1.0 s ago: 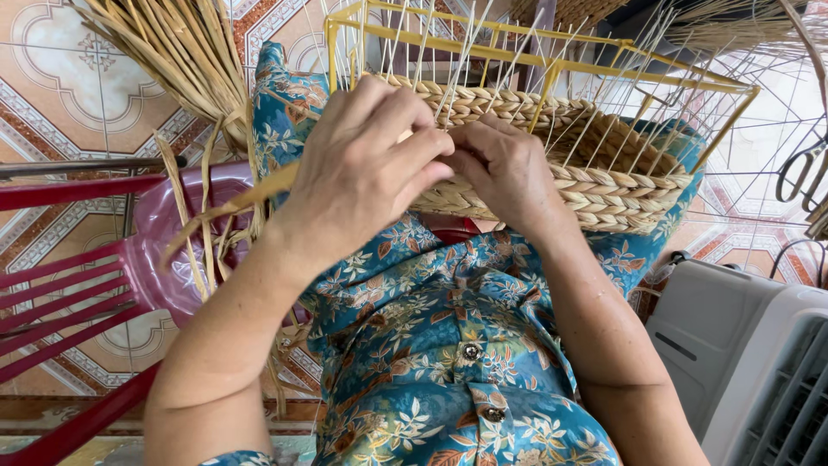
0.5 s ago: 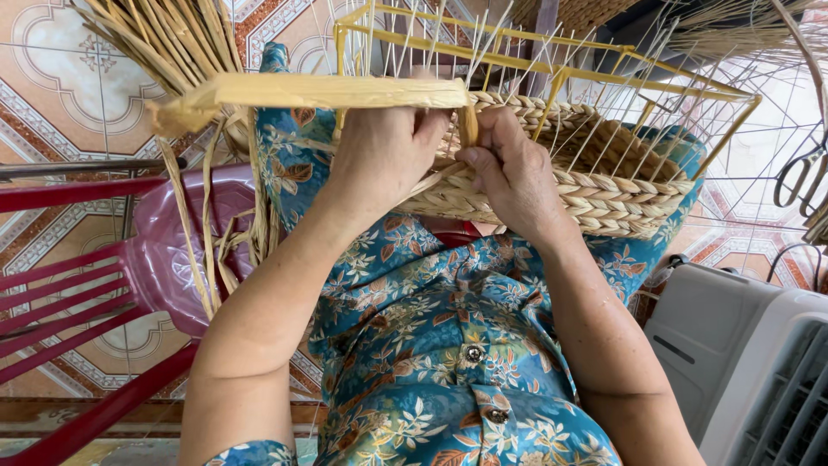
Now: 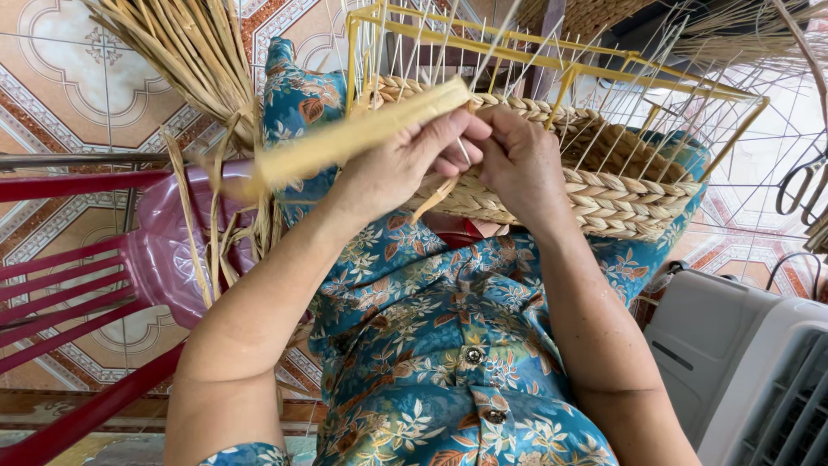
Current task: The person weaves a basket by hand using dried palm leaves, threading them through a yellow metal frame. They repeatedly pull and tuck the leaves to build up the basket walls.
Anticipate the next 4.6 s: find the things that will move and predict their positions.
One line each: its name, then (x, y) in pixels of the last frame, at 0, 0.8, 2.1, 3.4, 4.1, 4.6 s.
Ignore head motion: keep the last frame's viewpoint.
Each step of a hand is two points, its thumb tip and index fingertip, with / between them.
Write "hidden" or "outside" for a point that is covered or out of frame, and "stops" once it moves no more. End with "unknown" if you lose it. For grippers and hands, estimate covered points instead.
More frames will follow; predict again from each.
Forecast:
long dried palm leaf strand: (343, 140) (251, 111) (282, 241) (425, 40) (244, 174) (246, 151)
left hand: (463, 120)/(478, 126) (443, 195)/(397, 162) (433, 178)/(441, 172) (428, 117)/(434, 126) (381, 167)/(345, 120) (382, 161)/(378, 139)
right hand: (477, 139)/(468, 127) (462, 139)/(472, 126) (442, 139)/(437, 128) (451, 134)/(455, 125) (431, 139)/(434, 125) (431, 143)/(430, 126)

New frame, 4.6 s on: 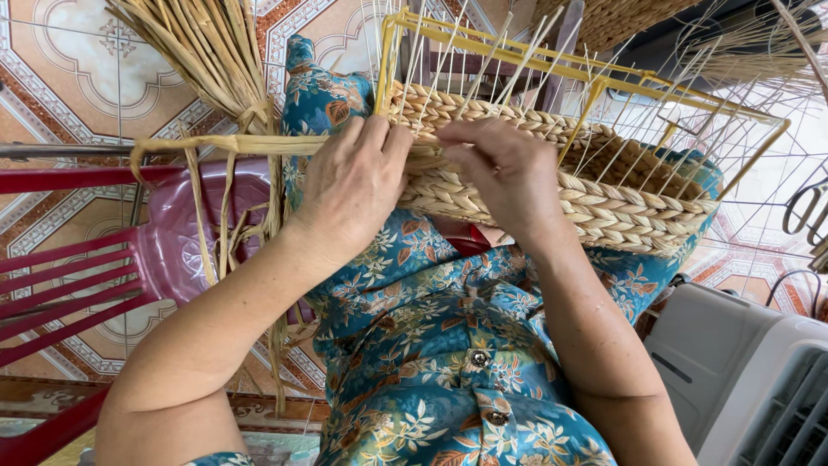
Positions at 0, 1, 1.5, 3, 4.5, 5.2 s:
long dried palm leaf strand: (265, 145) (259, 183) (269, 216) (315, 213) (259, 189) (217, 164)
left hand: (398, 162)/(396, 140) (443, 163)/(441, 163) (381, 147)/(369, 143) (58, 103)/(64, 73) (424, 172)/(422, 129) (368, 141)/(356, 134)
right hand: (450, 147)/(450, 130) (430, 143)/(427, 137) (421, 131)/(425, 113) (734, 182)/(750, 166) (443, 128)/(454, 126) (409, 153)/(412, 128)

